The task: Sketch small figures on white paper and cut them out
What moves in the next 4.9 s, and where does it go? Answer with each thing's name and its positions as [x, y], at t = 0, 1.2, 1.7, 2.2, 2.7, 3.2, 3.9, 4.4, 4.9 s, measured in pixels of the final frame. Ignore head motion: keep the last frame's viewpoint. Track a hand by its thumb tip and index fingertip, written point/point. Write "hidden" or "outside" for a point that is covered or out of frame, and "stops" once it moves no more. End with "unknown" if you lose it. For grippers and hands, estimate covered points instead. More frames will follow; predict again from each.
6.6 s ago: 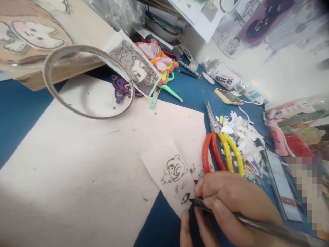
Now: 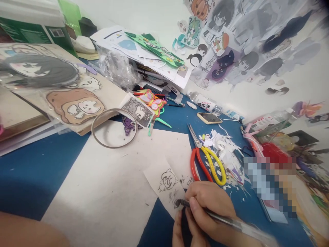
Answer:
black pen with clear barrel: [227, 221] [231, 223] [234, 217] [251, 175] [220, 164] [218, 171] [229, 175] [233, 180] [196, 185]
right hand: [193, 197]/[194, 216] [196, 201]/[200, 222] [202, 191]/[202, 212] [225, 152]/[214, 152] [238, 148]/[206, 154] [227, 151]/[203, 157] [220, 149]/[199, 161] [216, 150]/[197, 159] [196, 153]/[184, 146]

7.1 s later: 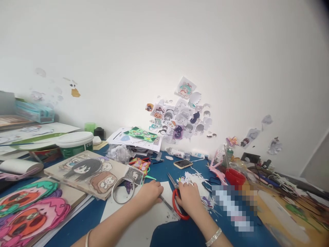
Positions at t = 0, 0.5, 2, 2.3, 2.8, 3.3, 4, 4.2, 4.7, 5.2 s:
black pen with clear barrel: [166, 202] [155, 156] [170, 182] [176, 176] [169, 174] [190, 162] [210, 158] [208, 156] [216, 157] [204, 165]
red and yellow scissors: [178, 199] [182, 179] [161, 213] [160, 214] [162, 220] [160, 202] [151, 191] [149, 198] [156, 200] [156, 200]
large white sheet with cut-out corner: [141, 223] [141, 223] [141, 223] [141, 223] [145, 209] [173, 182] [187, 180] [188, 174] [187, 166] [175, 169]
left hand: [159, 200]/[160, 195] [149, 165]/[151, 165] [165, 191]/[168, 189] [159, 187]/[160, 184] [166, 202]/[158, 202] [159, 185]/[152, 191] [152, 174]/[143, 183] [152, 181]/[140, 189] unknown
right hand: [178, 194]/[179, 186] [177, 184]/[174, 174] [177, 177]/[170, 177] [180, 178]/[176, 180] [166, 184]/[167, 180] [186, 170]/[192, 168] [207, 165]/[210, 161] [209, 164]/[213, 162] [216, 164]/[220, 162] [198, 163]/[201, 164]

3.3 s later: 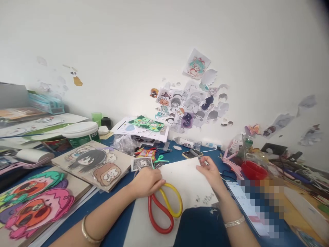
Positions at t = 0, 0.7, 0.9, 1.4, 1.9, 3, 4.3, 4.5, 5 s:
black pen with clear barrel: [200, 158] [226, 154] [224, 150] [235, 152] [217, 162] hidden hidden [217, 162] hidden
red and yellow scissors: [163, 204] [151, 197] [149, 204] [154, 212] stops
large white sheet with cut-out corner: [177, 192] [196, 188] [197, 180] [197, 166] [175, 176] [183, 172] [175, 167] [177, 170] [204, 156]
left hand: [164, 181]/[157, 186] [156, 169]/[147, 177] [157, 175]/[145, 183] unknown
right hand: [196, 166]/[202, 163] [222, 161]/[225, 156] [224, 160]/[230, 157] [233, 160]/[238, 157] [210, 158]/[213, 158] [220, 155]/[209, 152] [217, 156]/[213, 160] [209, 161]/[212, 158] [231, 163]/[237, 161]

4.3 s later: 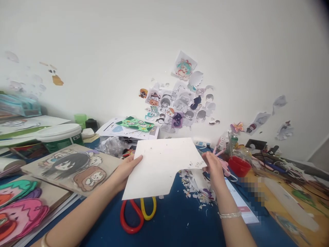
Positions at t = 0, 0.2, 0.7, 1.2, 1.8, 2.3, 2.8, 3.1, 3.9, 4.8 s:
black pen with clear barrel: hidden [204, 158] hidden hidden [198, 153] [201, 156] [199, 157] [198, 157] [195, 158] [210, 154]
large white sheet with cut-out corner: [160, 165] [163, 167] [190, 153] [176, 163] [164, 127] [136, 126] [136, 124] [139, 121] [140, 129] [140, 129]
left hand: [145, 158]/[147, 155] [148, 160]/[149, 156] [161, 172]/[156, 184] [155, 169]/[149, 150] [136, 127]/[135, 128] [133, 129]/[128, 122] [136, 137]/[134, 135] [128, 126]/[131, 128] [139, 136]/[137, 135] [194, 176]/[185, 167]
right hand: [203, 153]/[201, 157] [196, 158]/[200, 156] [217, 159]/[223, 157] [207, 159]/[211, 155] [205, 153]/[205, 154] [203, 155]/[203, 156] [200, 155]/[201, 157] [199, 155]/[199, 157] [195, 157]/[194, 159] [208, 152]/[207, 154]

